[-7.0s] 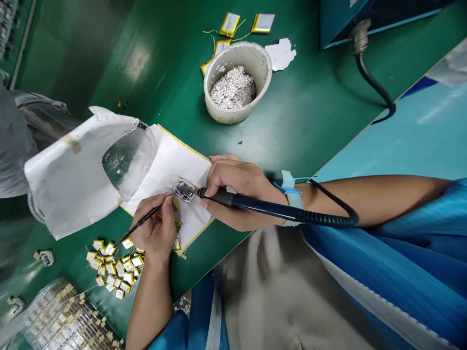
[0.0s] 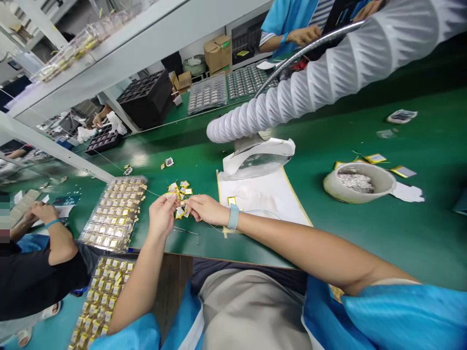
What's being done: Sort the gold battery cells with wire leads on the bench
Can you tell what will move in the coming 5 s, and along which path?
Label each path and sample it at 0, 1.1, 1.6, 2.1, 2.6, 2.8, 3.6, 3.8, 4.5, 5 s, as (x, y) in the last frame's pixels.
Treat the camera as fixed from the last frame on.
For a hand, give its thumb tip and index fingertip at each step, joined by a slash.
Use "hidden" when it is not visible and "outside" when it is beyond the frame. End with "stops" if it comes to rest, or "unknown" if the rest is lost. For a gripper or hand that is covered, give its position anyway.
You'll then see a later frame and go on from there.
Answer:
gold battery cell with leads: hidden hidden hidden hidden hidden hidden hidden hidden (120, 226) (151, 215)
left hand: (180, 194)/(178, 195) (184, 184)/(181, 186) (187, 187)/(186, 190) (131, 207)/(129, 206) (100, 228)/(94, 231) (104, 227)/(99, 229) (107, 225)/(103, 228) (119, 221)/(115, 224) (121, 218)/(117, 220) (149, 211)/(148, 210)
right hand: (183, 201)/(189, 212) (189, 192)/(192, 204) (189, 193)/(194, 202) (193, 206)/(198, 208) (174, 226)/(193, 230) (171, 233)/(185, 234) (177, 228)/(187, 230) (182, 227)/(195, 230) (181, 233)/(185, 229) (174, 219)/(179, 230)

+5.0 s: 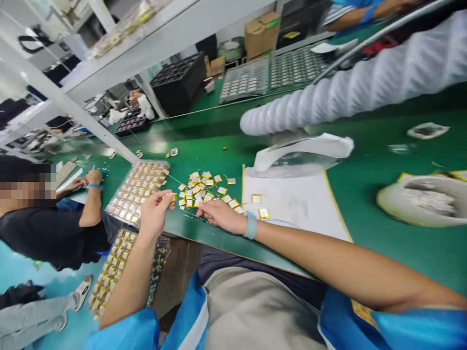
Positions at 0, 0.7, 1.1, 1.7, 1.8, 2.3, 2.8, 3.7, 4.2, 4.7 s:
gold battery cell with leads: (174, 197) (206, 185) (209, 185) (206, 176) (204, 179) hidden hidden hidden hidden hidden
gold battery cell with leads: hidden hidden hidden hidden hidden (155, 197) (168, 196) hidden hidden hidden
gold battery cell with leads: hidden hidden hidden hidden hidden hidden hidden hidden (133, 199) (188, 194)
left hand: (173, 194)/(171, 192) (209, 174)/(205, 175) (209, 175)/(202, 178) (209, 167)/(207, 174) (202, 174)/(197, 176) (149, 188)/(147, 190) (169, 190)/(169, 190) (146, 191)/(145, 195) (146, 191)/(146, 194) (194, 189)/(196, 193)
right hand: (196, 205)/(199, 217) (207, 190)/(212, 206) (213, 180)/(211, 196) (210, 196)/(214, 209) (208, 199)/(212, 211) (203, 205)/(220, 217) (199, 207)/(212, 220) (205, 207)/(216, 215) (200, 216)/(211, 222) (203, 209)/(215, 220)

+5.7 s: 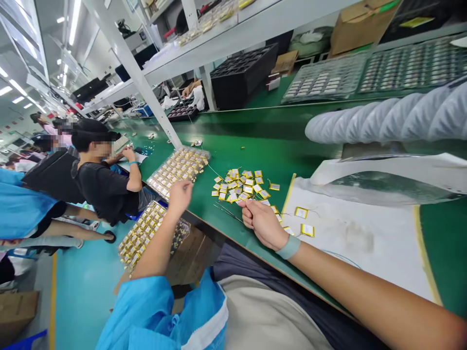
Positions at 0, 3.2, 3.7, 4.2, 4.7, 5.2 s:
clear plastic tray: (179, 173) (174, 174) (171, 170) (171, 170) (169, 171) (164, 169)
left hand: (196, 185)/(194, 185) (158, 183)/(155, 183) (157, 173)/(163, 173) (177, 180)/(171, 174) (159, 168)/(159, 168) (173, 164)/(175, 165)

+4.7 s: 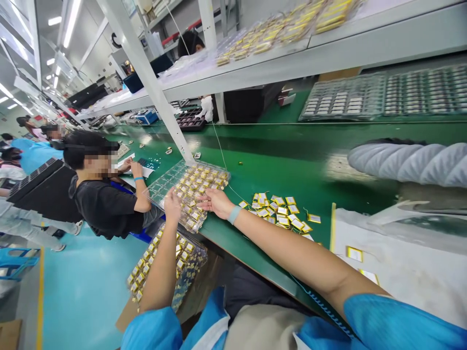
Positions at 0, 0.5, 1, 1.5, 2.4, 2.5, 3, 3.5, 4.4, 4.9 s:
clear plastic tray: (185, 193) (181, 191) (174, 200) (67, 309) hidden hidden hidden hidden hidden hidden
gold battery cell with leads: hidden hidden hidden hidden hidden hidden (141, 285) (261, 241) hidden hidden
left hand: (174, 189)/(172, 188) (191, 186)/(191, 185) (135, 248)/(149, 233) outside (157, 331)/(152, 324) (159, 328)/(157, 322) (144, 280)/(147, 276) (264, 237)/(258, 231) (205, 158)/(199, 156) (199, 154)/(194, 153)
right hand: (202, 188)/(200, 191) (199, 189)/(197, 191) (191, 213)/(191, 210) (166, 283)/(163, 264) (191, 302)/(189, 298) (189, 303)/(188, 298) (191, 281)/(189, 278) (267, 245)/(272, 259) (332, 245)/(316, 236) (325, 237)/(319, 231)

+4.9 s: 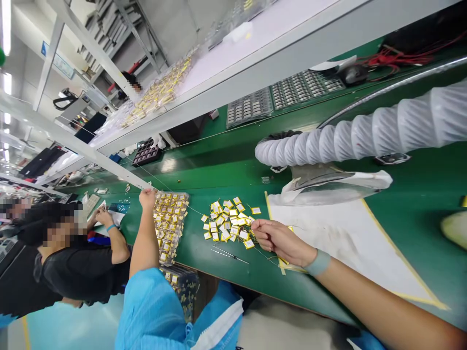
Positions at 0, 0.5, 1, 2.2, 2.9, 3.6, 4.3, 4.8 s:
gold battery cell with leads: hidden hidden (182, 206) (244, 212) (251, 218) hidden hidden hidden
right hand: (256, 233)/(253, 228) (257, 231)/(262, 237) (250, 236)/(248, 235) (260, 213)/(261, 226) (255, 218)/(254, 234) (253, 229)/(265, 243) (254, 229)/(254, 239) (253, 237)/(248, 236)

